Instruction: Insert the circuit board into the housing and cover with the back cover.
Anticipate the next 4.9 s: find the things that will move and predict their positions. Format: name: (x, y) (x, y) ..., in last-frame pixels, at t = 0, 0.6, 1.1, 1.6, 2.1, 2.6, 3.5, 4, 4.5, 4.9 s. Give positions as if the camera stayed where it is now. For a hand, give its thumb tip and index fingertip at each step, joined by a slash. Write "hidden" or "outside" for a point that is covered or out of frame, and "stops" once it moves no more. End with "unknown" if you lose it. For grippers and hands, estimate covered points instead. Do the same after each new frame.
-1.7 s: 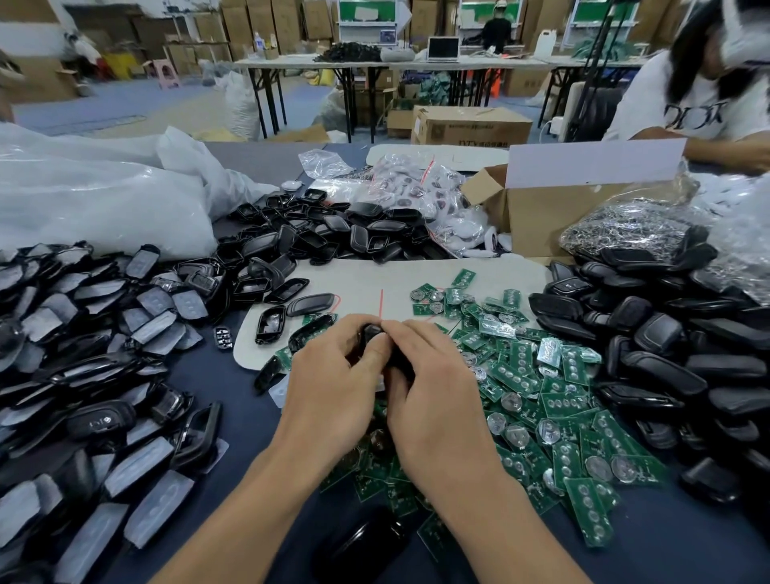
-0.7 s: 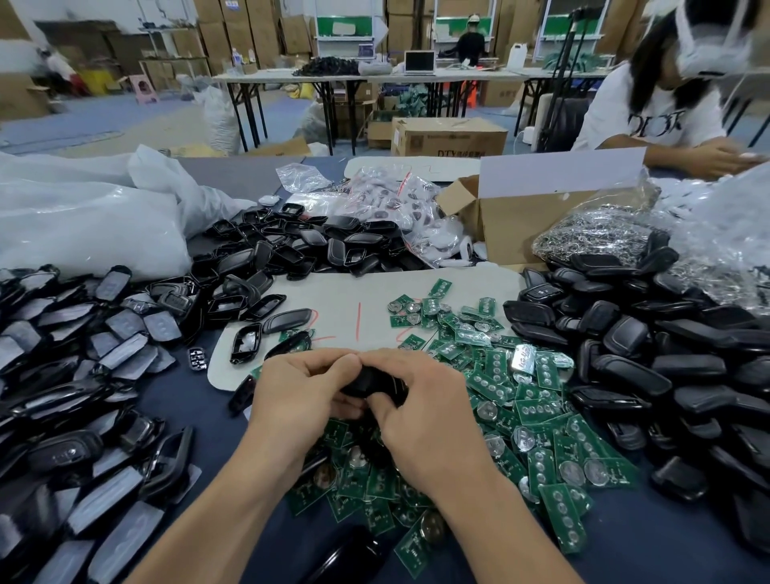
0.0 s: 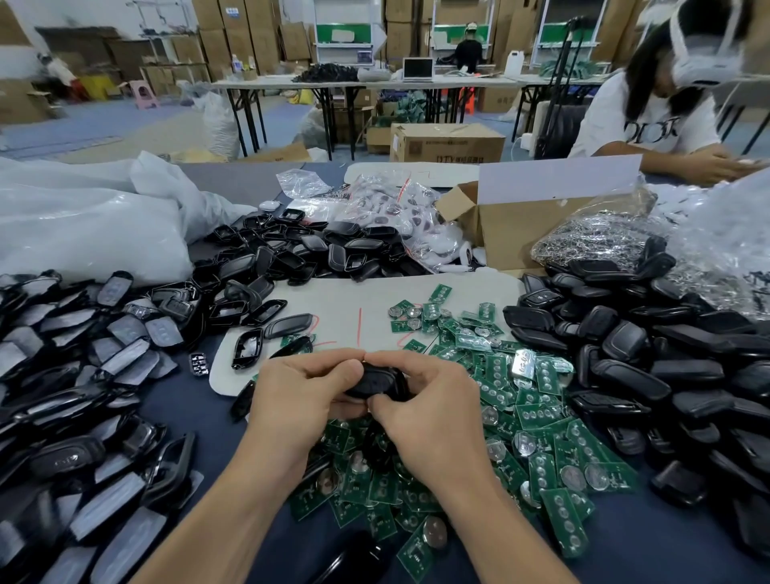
black key fob: (375, 382) (373, 366) (374, 367) (375, 365) (372, 358) (364, 371) (366, 362) (370, 364) stops
left hand: (355, 367)/(369, 357) (362, 364)/(368, 346) (358, 349)/(370, 341) (357, 355)/(366, 342) (377, 364)/(371, 334) (362, 349)/(371, 341) (367, 367)/(371, 333) (369, 372)/(374, 333) stops
right hand: (373, 398)/(359, 360) (386, 365)/(384, 350) (387, 360)/(380, 349) (383, 371)/(379, 354) (384, 370)/(382, 340) (374, 383)/(366, 362) (370, 389)/(374, 351) (366, 396)/(373, 350) (372, 391)/(377, 351) (374, 393)/(379, 355)

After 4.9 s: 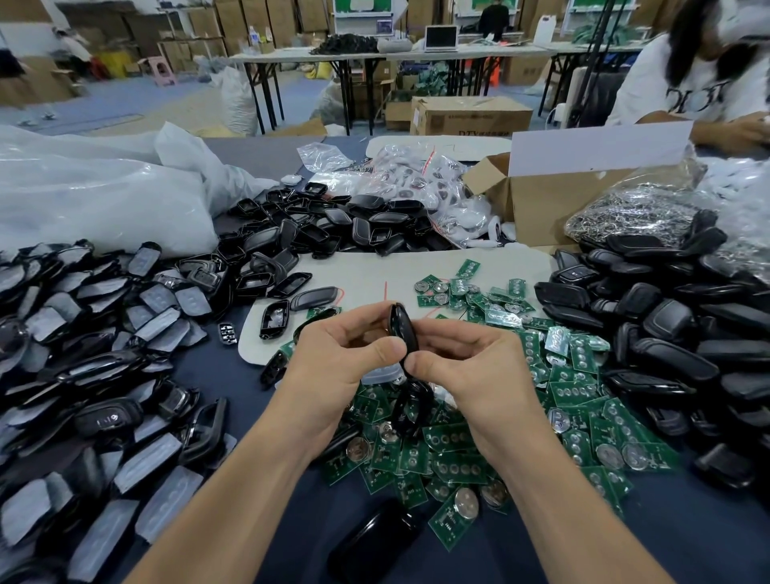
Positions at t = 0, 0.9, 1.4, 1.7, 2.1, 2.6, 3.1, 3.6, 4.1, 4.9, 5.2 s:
black key fob: (403, 334) (405, 342) (412, 344) (403, 343) (408, 338) (403, 331) (389, 343) (416, 333) (408, 341) hidden hidden
left hand: (404, 344)/(400, 307) (399, 339)/(402, 309) (401, 339)/(407, 310) (393, 324)/(398, 312) (404, 330)/(404, 311) (411, 329)/(410, 298) (386, 320)/(407, 318) (418, 343)/(416, 311) (428, 346)/(431, 316) (340, 298)/(356, 289) (288, 311)/(302, 290)
right hand: (403, 364)/(409, 326) (391, 365)/(404, 310) (417, 343)/(418, 327) (406, 348)/(412, 326) (408, 346)/(403, 323) (401, 346)/(399, 324) (385, 359)/(381, 335) (410, 358)/(411, 330) (403, 369)/(404, 331) (439, 344)/(446, 310) (388, 318)/(364, 304)

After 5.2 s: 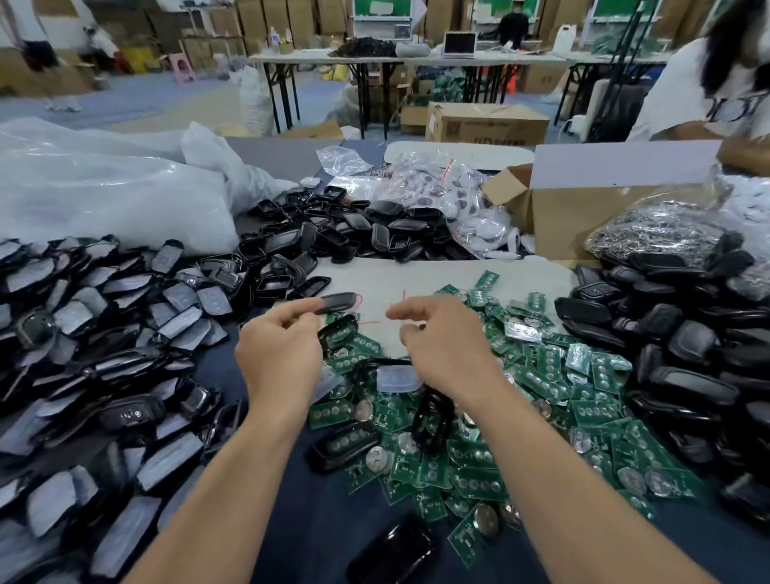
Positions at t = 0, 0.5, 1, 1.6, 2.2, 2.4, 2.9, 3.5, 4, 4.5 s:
black key fob housing: (336, 301) (336, 301) (323, 303) (366, 308) (368, 326) (371, 329) (375, 330) (380, 331) (398, 341) (417, 358)
green circuit board: hidden hidden hidden hidden hidden hidden hidden hidden (460, 349) (430, 351)
left hand: (308, 316)/(324, 296) (331, 320)/(346, 307) (279, 330)/(272, 286) (360, 315)/(372, 293) (360, 326)/(370, 298) (363, 330)/(374, 300) (368, 330)/(379, 302) (372, 333)/(386, 301) (391, 340)/(407, 306) (409, 359)/(432, 312)
right hand: (407, 327)/(383, 312) (362, 321)/(356, 328) (347, 307)/(327, 298) (389, 312)/(378, 337) (412, 408)/(427, 395) (432, 383)/(424, 380) (489, 371)/(484, 353) (506, 344)/(500, 361) (467, 346)/(470, 338) (444, 348)/(448, 345)

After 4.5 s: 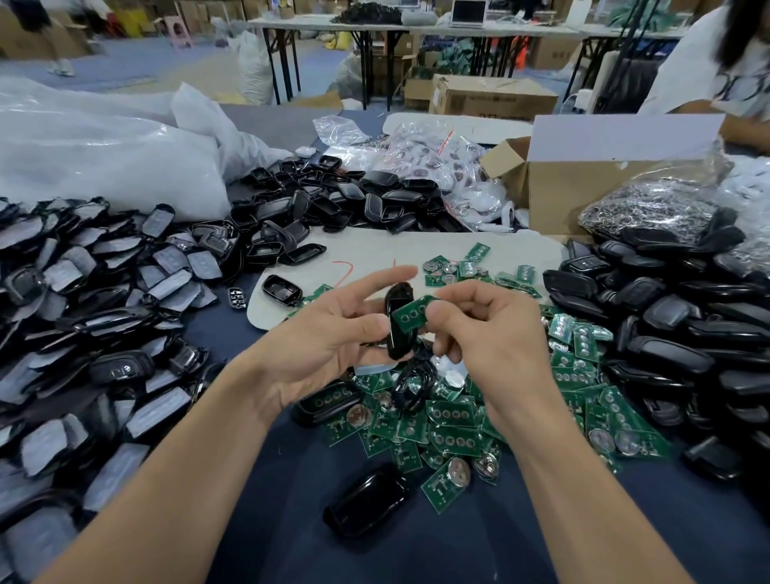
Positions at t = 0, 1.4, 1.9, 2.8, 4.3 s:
black key fob housing: (399, 320) (400, 313) (399, 309) (290, 261) (135, 241)
green circuit board: (413, 314) (402, 319) (402, 315) (292, 259) (133, 239)
left hand: (392, 321)/(417, 277) (392, 316)/(410, 291) (389, 312)/(408, 289) (293, 261)/(292, 250) (139, 244)/(129, 250)
right hand: (427, 311)/(430, 307) (421, 322)/(420, 333) (409, 314)/(415, 311) (383, 301)/(369, 301) (233, 313)/(245, 332)

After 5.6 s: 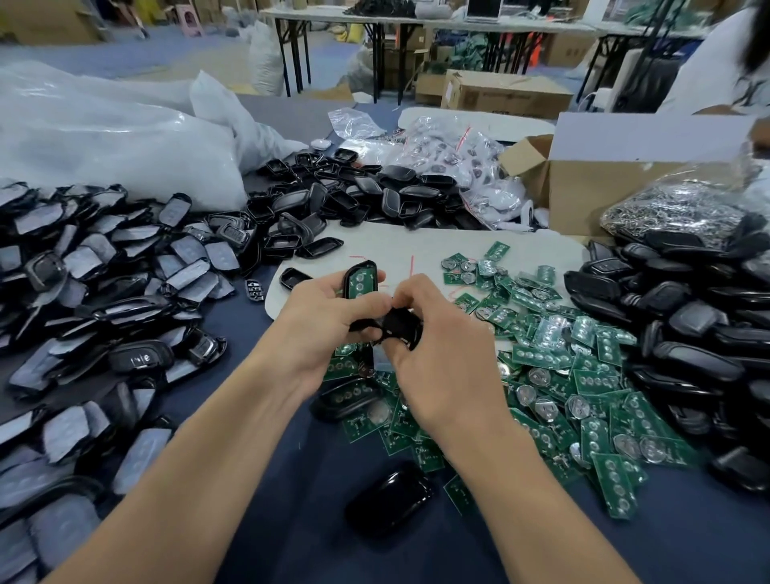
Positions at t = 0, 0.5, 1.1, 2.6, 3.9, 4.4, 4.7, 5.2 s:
black key fob housing: (361, 289) (370, 297) (407, 293) (413, 315) (413, 287) (384, 302) (403, 287) (399, 287)
black back cover: (401, 326) (415, 296) (413, 292) (417, 316) (414, 285) (386, 300) (405, 285) (400, 284)
left hand: (387, 300)/(383, 281) (365, 287)/(391, 281) (399, 301)/(425, 275) (398, 307)/(420, 286) (409, 284)/(428, 289) (372, 259)/(407, 285) (398, 275)/(423, 292) (372, 258)/(416, 275)
right hand: (382, 338)/(388, 305) (400, 322)/(409, 289) (398, 315)/(406, 275) (409, 332)/(403, 280) (417, 300)/(417, 296) (382, 316)/(381, 317) (392, 307)/(394, 311) (392, 300)/(382, 309)

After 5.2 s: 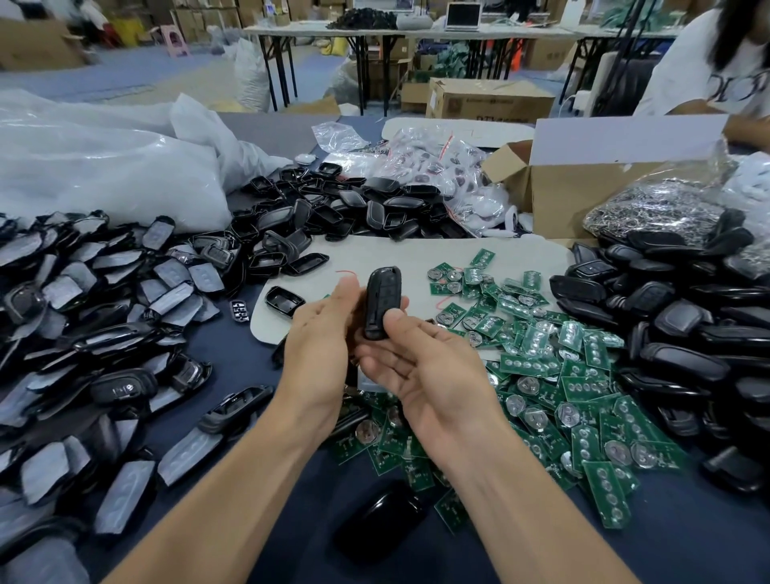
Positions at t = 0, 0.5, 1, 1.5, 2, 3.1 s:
black key fob housing: (381, 303) (382, 308) (377, 300) (396, 302) (407, 309) (400, 320)
black back cover: (383, 301) (386, 308) (380, 297) (396, 298) (408, 305) (403, 318)
left hand: (353, 276)/(398, 290) (368, 285)/(391, 273) (376, 301)/(365, 278) (391, 318)/(375, 293) (395, 317)/(392, 276) (395, 334)/(401, 298)
right hand: (375, 317)/(364, 328) (390, 319)/(358, 335) (400, 320)/(397, 303) (420, 310)/(415, 290) (407, 327)/(397, 292) (387, 344)/(394, 290)

